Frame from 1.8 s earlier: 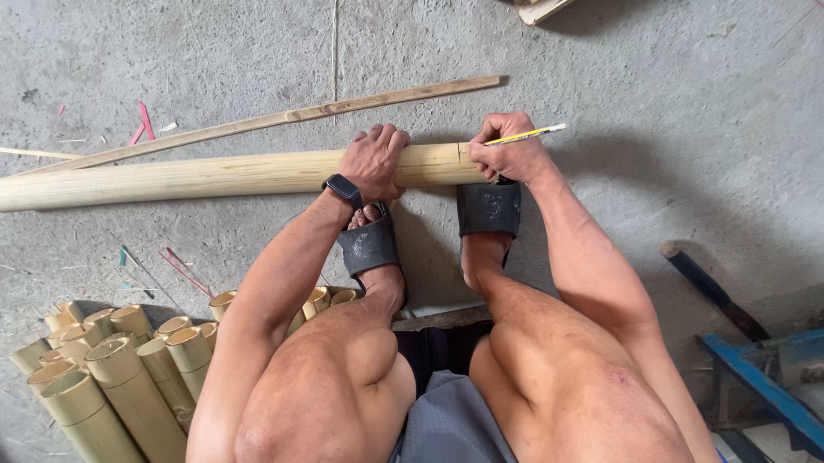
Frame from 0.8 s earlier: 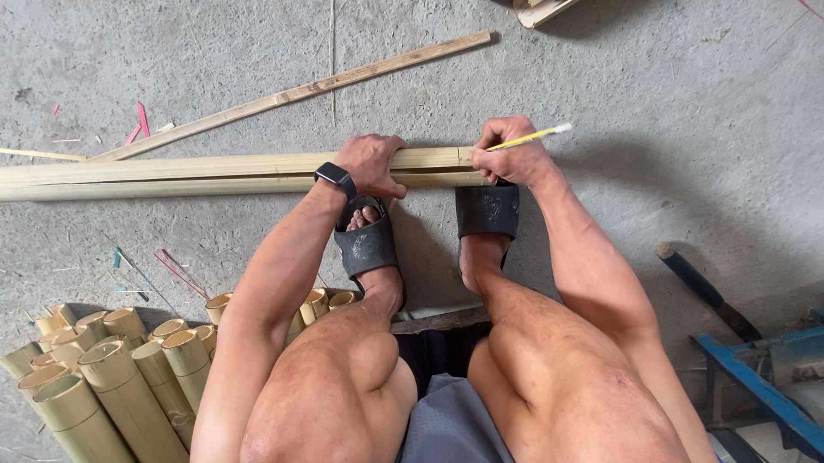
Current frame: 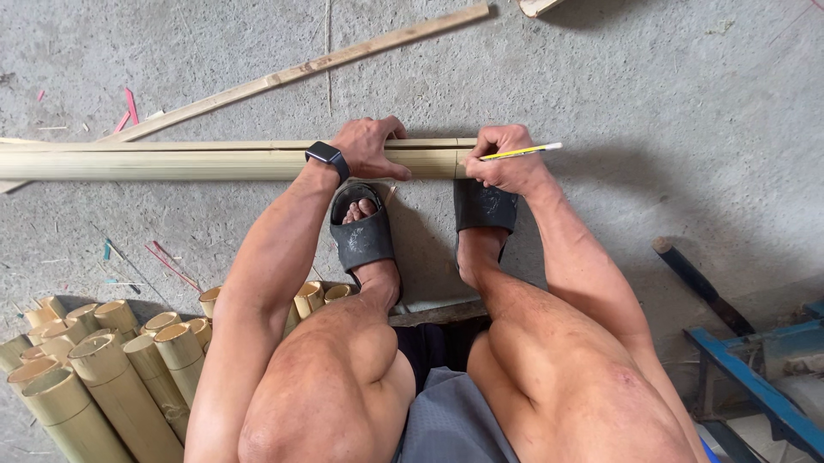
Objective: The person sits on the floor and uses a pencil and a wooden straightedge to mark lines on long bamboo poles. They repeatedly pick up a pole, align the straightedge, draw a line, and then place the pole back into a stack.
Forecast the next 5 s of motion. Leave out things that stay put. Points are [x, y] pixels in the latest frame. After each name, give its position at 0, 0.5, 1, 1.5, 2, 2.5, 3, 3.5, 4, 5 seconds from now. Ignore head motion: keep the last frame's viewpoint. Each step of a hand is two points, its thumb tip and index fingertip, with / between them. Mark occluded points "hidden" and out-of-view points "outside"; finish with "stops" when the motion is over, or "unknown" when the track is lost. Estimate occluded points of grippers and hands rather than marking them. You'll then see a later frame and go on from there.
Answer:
yellow pencil: [514, 153] [528, 145] [550, 157] [529, 166] [537, 180] [560, 163] [567, 167] [563, 207] [628, 225] [550, 106]
bamboo pole with lengthwise split: [232, 161] [224, 165] [123, 256] outside outside [228, 442] [226, 456] hidden hidden hidden
pale bamboo pole: hidden hidden hidden hidden hidden hidden hidden outside outside [521, 166]
left hand: [405, 176]/[396, 139] [388, 181]/[389, 143] [263, 197]/[248, 160] [202, 406]/[147, 403] [244, 407]/[169, 418] [233, 431]/[183, 429] [199, 389]/[191, 387] [361, 119]/[347, 64] [518, 24]/outside [303, 224]/[298, 189]
right hand: [467, 164]/[478, 166] [475, 136]/[480, 141] [501, 142]/[513, 152] [483, 163]/[494, 169] [486, 175]/[495, 178] [510, 158]/[517, 159] [519, 169]/[525, 170] [517, 196]/[518, 199] [589, 196]/[575, 209] [566, 74]/[548, 61]

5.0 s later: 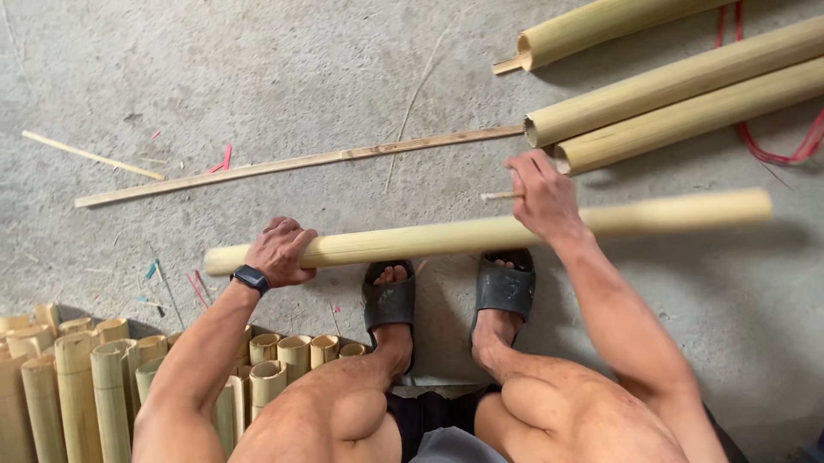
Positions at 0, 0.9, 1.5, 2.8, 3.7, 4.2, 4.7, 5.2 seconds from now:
yellow pencil: [512, 195] [469, 200] [611, 261] [480, 248] [464, 245] [462, 229] [564, 220] [532, 226]
thin wooden straightedge: [299, 162] [309, 178] [570, 173] [367, 237] [383, 233] [384, 219] [286, 220] [278, 226]
pale bamboo pole: [489, 234] [437, 250] [270, 187] [360, 254] [365, 248] [379, 230] [292, 224] [285, 233]
left hand: [309, 267]/[312, 236] [381, 264]/[381, 225] [304, 58]/[295, 60] [215, 209]/[177, 218] [191, 210]/[150, 213] [425, 242]/[431, 211] [295, 237]/[307, 209] [283, 249]/[292, 217]
right hand: [523, 176]/[511, 166] [472, 202]/[472, 200] [588, 220]/[606, 204] [479, 255]/[478, 238] [456, 250]/[457, 240] [453, 236]/[460, 228] [541, 207]/[518, 229] [494, 231]/[492, 241]

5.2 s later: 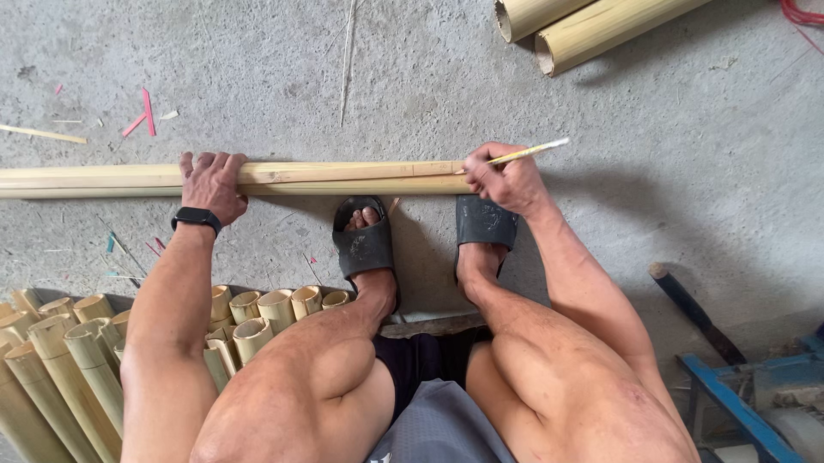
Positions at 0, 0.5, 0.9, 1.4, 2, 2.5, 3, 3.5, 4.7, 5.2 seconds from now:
yellow pencil: [518, 154] [507, 181] [511, 179] [509, 177] [509, 172] stops
thin wooden straightedge: [229, 172] [231, 173] [230, 168] [239, 147] stops
left hand: [242, 197]/[243, 159] [240, 197]/[242, 160] [241, 192]/[245, 156] [409, 198]/[402, 156] stops
right hand: [471, 164]/[470, 175] [459, 177]/[471, 177] stops

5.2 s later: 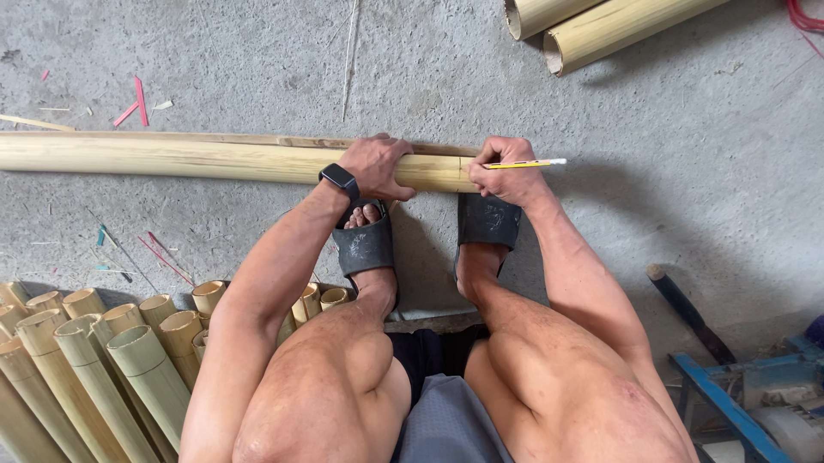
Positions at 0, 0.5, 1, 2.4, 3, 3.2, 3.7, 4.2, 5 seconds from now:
yellow pencil: [518, 165] [519, 165] [533, 172] [522, 194] [624, 187] [612, 176] [580, 128] [481, 107] [632, 90]
thin wooden straightedge: [237, 139] [237, 139] [237, 139] [237, 139] [237, 139] [237, 139] [237, 139] [263, 106] [433, 101]
pale bamboo pole: [232, 161] [231, 158] [206, 145] hidden hidden hidden hidden hidden hidden
pale bamboo pole: [548, 12] [548, 12] [548, 12] [548, 12] outside [659, 7] [581, 32] [493, 180] [474, 156]
left hand: [411, 192]/[405, 152] [416, 192]/[410, 149] [416, 194]/[405, 146] [243, 163]/[219, 122] [536, 52]/[530, 14] [371, 182]/[390, 175] [393, 187]/[380, 135] [303, 190]/[312, 143] [299, 183]/[299, 132]
right hand: [469, 169]/[478, 171] [471, 169]/[481, 170] [478, 158]/[486, 163] [487, 166]/[474, 183] [608, 166]/[578, 176] [599, 152]/[572, 164] [571, 105]/[549, 114] [482, 127]/[491, 105] [642, 121]/[644, 86]

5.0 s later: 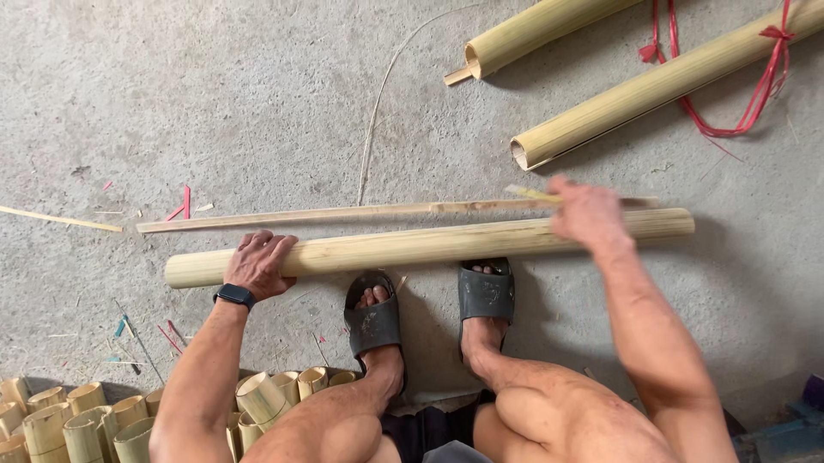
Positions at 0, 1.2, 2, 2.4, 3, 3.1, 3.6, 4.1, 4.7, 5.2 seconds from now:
yellow pencil: [541, 195] [555, 230] [489, 231] [482, 225] [514, 242] [501, 246] [494, 261] [489, 256] [501, 257] [491, 256]
thin wooden straightedge: [399, 210] [411, 235] [414, 237] [403, 231] [250, 268] [248, 270] [249, 279] [253, 277] [256, 267] [262, 216]
pale bamboo pole: [431, 246] [412, 274] [426, 273] [424, 259] [267, 273] [263, 275] [262, 279] [265, 278] [263, 273] [273, 261]
left hand: [291, 278]/[294, 236] [184, 245]/[150, 250] [277, 227]/[241, 201] [426, 242]/[430, 213] [247, 289]/[251, 251] [244, 290]/[247, 252] [245, 294]/[249, 258] [246, 293]/[249, 257] [265, 291]/[251, 261] [390, 294]/[390, 254]
right hand: [553, 216]/[548, 193] [550, 247]/[555, 230] [482, 242]/[490, 233] [480, 236]/[487, 225] [483, 237]/[475, 253] [463, 255]/[464, 258] [453, 268]/[461, 270] [451, 264]/[459, 266] [456, 260]/[464, 263] [450, 257]/[457, 257]

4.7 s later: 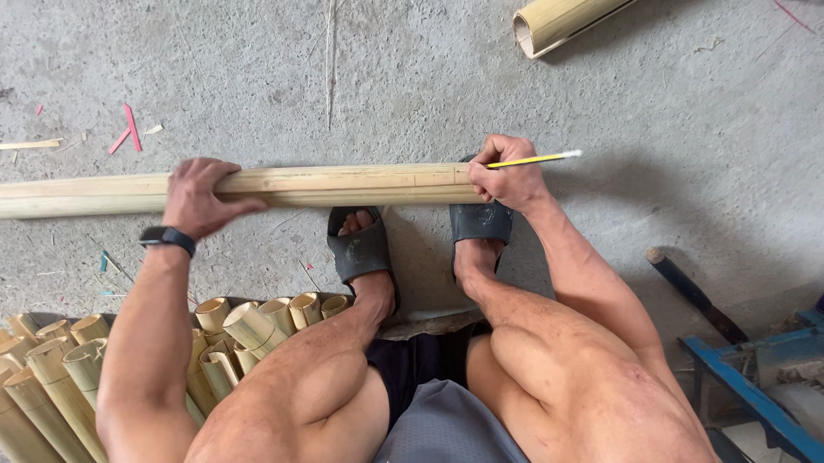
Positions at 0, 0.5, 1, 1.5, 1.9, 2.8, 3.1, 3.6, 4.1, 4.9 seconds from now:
yellow pencil: [527, 161] [514, 159] [512, 146] [510, 143] [512, 144] [508, 147] [510, 147] [511, 148] stops
thin wooden straightedge: [238, 183] [225, 121] stops
pale bamboo pole: [234, 194] [231, 186] [229, 185] [228, 180] [228, 178] [228, 180] [225, 179] [227, 178] [230, 177] [230, 170]
left hand: [257, 208]/[235, 174] [395, 207]/[393, 159] [394, 196]/[397, 158] [392, 198]/[398, 153] [398, 193]/[393, 149] [399, 199]/[392, 150] [400, 198]/[391, 154] [399, 198]/[390, 154] [401, 199]/[391, 154] [404, 191]/[396, 153]

